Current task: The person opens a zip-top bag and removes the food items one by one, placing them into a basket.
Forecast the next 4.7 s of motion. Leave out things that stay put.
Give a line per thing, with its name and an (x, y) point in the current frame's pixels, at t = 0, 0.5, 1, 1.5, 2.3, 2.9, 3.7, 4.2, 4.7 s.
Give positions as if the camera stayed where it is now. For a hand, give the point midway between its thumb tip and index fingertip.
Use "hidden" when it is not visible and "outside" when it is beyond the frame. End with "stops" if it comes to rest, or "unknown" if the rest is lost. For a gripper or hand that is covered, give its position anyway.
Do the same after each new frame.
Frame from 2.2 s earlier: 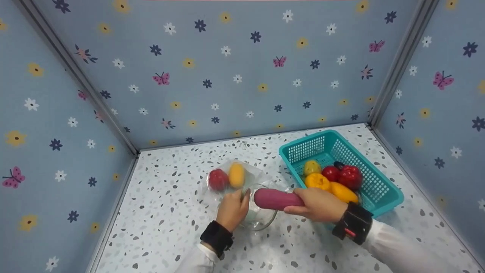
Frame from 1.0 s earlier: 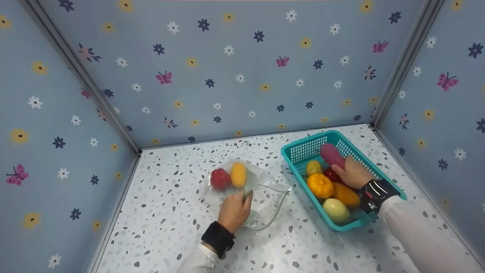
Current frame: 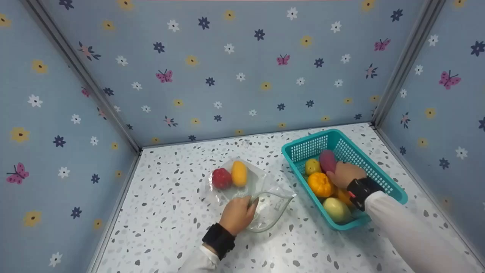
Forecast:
small yellow mango: (239, 174) (239, 174) (239, 174) (239, 174) (239, 174) (238, 169) (242, 178) (241, 189) (265, 182)
right hand: (327, 168) (286, 186) (251, 202) (242, 193) (232, 179) (226, 176) (232, 179) (234, 186) unknown

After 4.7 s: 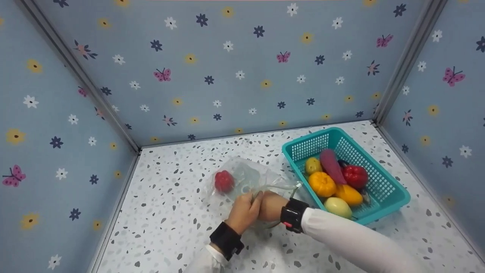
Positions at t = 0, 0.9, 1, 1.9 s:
small yellow mango: (266, 183) (316, 169) (327, 161) (342, 152)
clear zip-top bag: (249, 187) (255, 191) (256, 192) (257, 196)
left hand: (254, 195) (256, 196) (257, 197) (260, 207)

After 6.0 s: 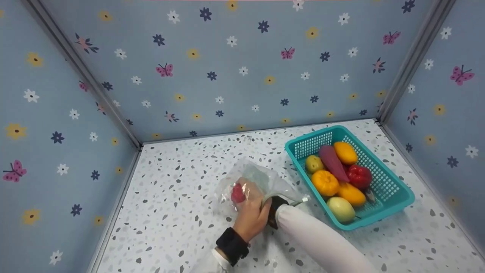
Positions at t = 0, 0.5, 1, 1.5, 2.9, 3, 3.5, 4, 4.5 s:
small red bell pepper: hidden (250, 193) (259, 200) (270, 210) (311, 153) (311, 153) (307, 157) stops
clear zip-top bag: (257, 191) (254, 188) (258, 189) (262, 192) (255, 191) (254, 191) (253, 192) (248, 190) (239, 189)
left hand: (262, 201) (258, 193) (254, 193) (250, 192) (251, 192) (251, 193) (250, 196) (242, 195) (228, 195)

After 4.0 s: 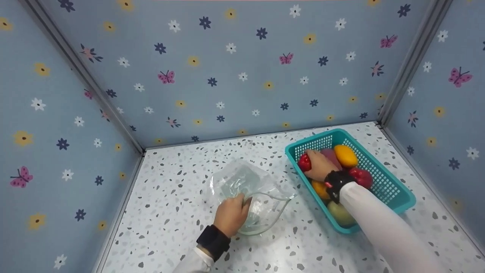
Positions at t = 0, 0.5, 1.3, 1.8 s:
clear zip-top bag: (248, 194) (240, 192) (234, 189) (235, 185)
left hand: (242, 199) (229, 199) (220, 197) (222, 193)
right hand: (299, 158) (301, 158) (308, 191) unknown

